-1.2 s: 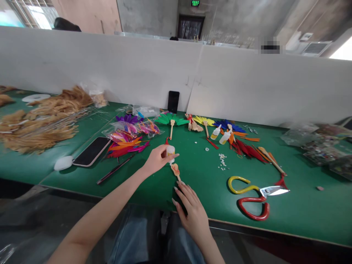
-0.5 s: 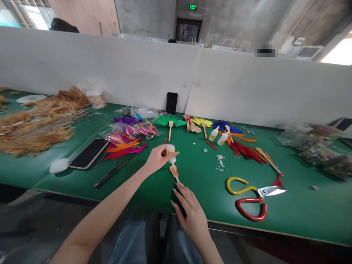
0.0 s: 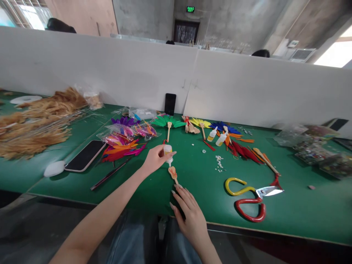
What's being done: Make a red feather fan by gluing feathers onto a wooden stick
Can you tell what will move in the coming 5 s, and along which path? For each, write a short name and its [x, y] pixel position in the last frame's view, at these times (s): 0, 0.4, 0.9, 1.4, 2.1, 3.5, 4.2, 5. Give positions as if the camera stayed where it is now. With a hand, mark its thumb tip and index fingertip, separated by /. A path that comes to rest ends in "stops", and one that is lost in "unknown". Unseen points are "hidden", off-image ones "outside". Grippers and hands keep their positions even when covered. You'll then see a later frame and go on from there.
small white glue bottle: [168, 153] [172, 156] [171, 156] [175, 159] [174, 160] [173, 165] [168, 159] [166, 160]
left hand: [176, 155]/[172, 153] [177, 156]/[173, 154] [178, 158]/[175, 156] [182, 162]/[178, 159] [180, 162]/[176, 160] [179, 166]/[175, 162] [174, 159]/[170, 157] [171, 159]/[169, 158]
right hand: [176, 206]/[172, 193] [177, 206]/[172, 192] [176, 206]/[172, 192] [176, 205]/[172, 192] [176, 206]/[172, 192] [176, 206]/[172, 192] [176, 183]/[183, 168] [175, 179]/[177, 172]

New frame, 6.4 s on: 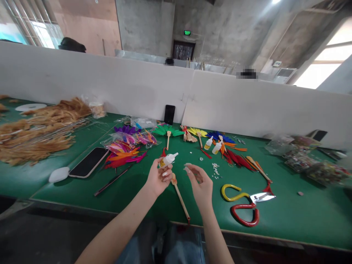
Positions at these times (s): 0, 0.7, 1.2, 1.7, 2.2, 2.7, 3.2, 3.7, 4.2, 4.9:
small white glue bottle: [168, 160] [199, 164] [203, 142] [197, 145] stops
red tassel of the green fan: [163, 153] [163, 153] [163, 153] [163, 153] [163, 153] [163, 153] [163, 155] [164, 143] stops
left hand: [164, 158]/[168, 161] [183, 172]/[188, 182] [110, 181]/[100, 198] [118, 202]/[110, 212] [149, 177]/[145, 185] [158, 164]/[156, 164] [163, 150]/[161, 148] [163, 145]/[166, 140] [133, 147]/[132, 147] [127, 178]/[121, 182]
right hand: [188, 170]/[187, 168] [194, 165]/[203, 153] [199, 140]/[206, 136] [193, 144]/[200, 140] [211, 144]/[212, 143] [198, 181]/[195, 184] [197, 183]/[196, 180] [201, 182]/[204, 174] [196, 185]/[195, 187] [207, 186]/[206, 190]

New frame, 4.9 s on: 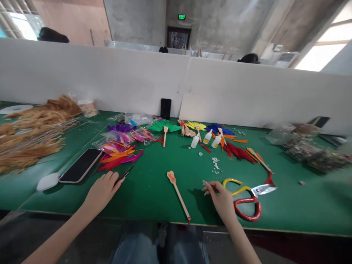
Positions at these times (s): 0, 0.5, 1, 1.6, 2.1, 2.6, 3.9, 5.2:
bunch of red feathers: [239, 153] [239, 153] [237, 148] [253, 151] [221, 161] [156, 156] [146, 161] [149, 160]
left hand: [122, 180]/[116, 184] [137, 200]/[136, 191] [141, 199]/[143, 191] [141, 199]/[144, 191] [142, 197]/[142, 189] [169, 162]/[168, 161] [150, 164]/[146, 158] [153, 164]/[150, 157]
right hand: [207, 183]/[206, 187] [251, 158]/[256, 157] [237, 153]/[244, 150] [256, 159]/[251, 158] [227, 173]/[221, 170] [163, 177]/[163, 165] [238, 149]/[241, 148] [180, 171]/[176, 164]

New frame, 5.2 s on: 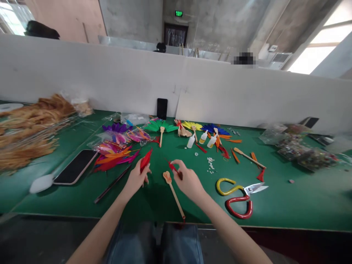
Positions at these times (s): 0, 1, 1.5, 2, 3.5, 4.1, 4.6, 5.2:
bunch of red feathers: [145, 161] [134, 162] [142, 159] [142, 159] [155, 149] [141, 157] [138, 161] [135, 172]
left hand: [150, 165]/[147, 158] [160, 161]/[161, 158] [142, 156]/[141, 156] [147, 156]/[145, 153] [153, 152]/[154, 146] [134, 152]/[142, 149] [133, 153]/[140, 141] [156, 155]/[156, 157]
right hand: [176, 172]/[172, 165] [170, 155]/[166, 159] [176, 157]/[176, 165] [178, 157]/[177, 162] [167, 151]/[164, 156] [171, 155]/[169, 160] [168, 158]/[167, 162] [169, 157]/[167, 162]

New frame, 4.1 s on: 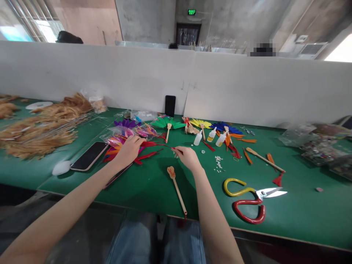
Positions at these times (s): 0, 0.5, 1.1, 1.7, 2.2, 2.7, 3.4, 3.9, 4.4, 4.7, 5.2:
bunch of red feathers: [145, 149] [142, 153] [138, 163] [138, 159] [138, 159] [143, 155] [140, 154] stops
single red feather: hidden hidden hidden hidden [141, 170] [151, 168] [168, 166] [139, 161] [156, 159] [157, 161] [159, 162]
left hand: [139, 144]/[147, 142] [138, 146]/[145, 135] [160, 149]/[160, 151] [150, 148]/[151, 149] [140, 172]/[143, 169] [144, 153]/[145, 152] [160, 169]/[165, 159] [155, 159]/[154, 164] [167, 159]/[166, 162] [168, 162]/[163, 162] [169, 164]/[163, 165]
right hand: [174, 149]/[173, 155] [172, 152]/[171, 156] [173, 152]/[171, 156] [177, 149]/[176, 153] [178, 150]/[177, 153] [178, 151]/[177, 154] [165, 167]/[163, 149] [172, 211]/[170, 189] [158, 219]/[162, 194] [180, 195]/[179, 178] [170, 190]/[175, 171]

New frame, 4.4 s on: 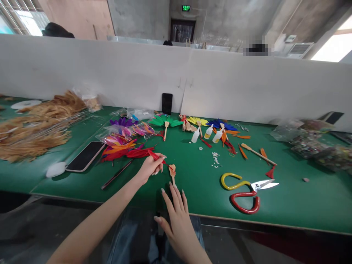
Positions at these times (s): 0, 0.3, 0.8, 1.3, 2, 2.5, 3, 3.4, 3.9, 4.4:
single red feather: [156, 157] [157, 159] [159, 160] [158, 161] [161, 166] [154, 162] [154, 162] [156, 164] stops
left hand: [166, 156]/[165, 160] [167, 159]/[162, 160] [169, 161]/[163, 162] [169, 162]/[162, 162] [159, 170]/[162, 161] [167, 185]/[172, 168] [166, 182]/[169, 165] [141, 159]/[142, 151] [141, 153]/[141, 150] [137, 142]/[141, 139]
right hand: [160, 215]/[162, 190] [181, 191]/[179, 175] [170, 186]/[174, 168] [169, 187]/[171, 171] unknown

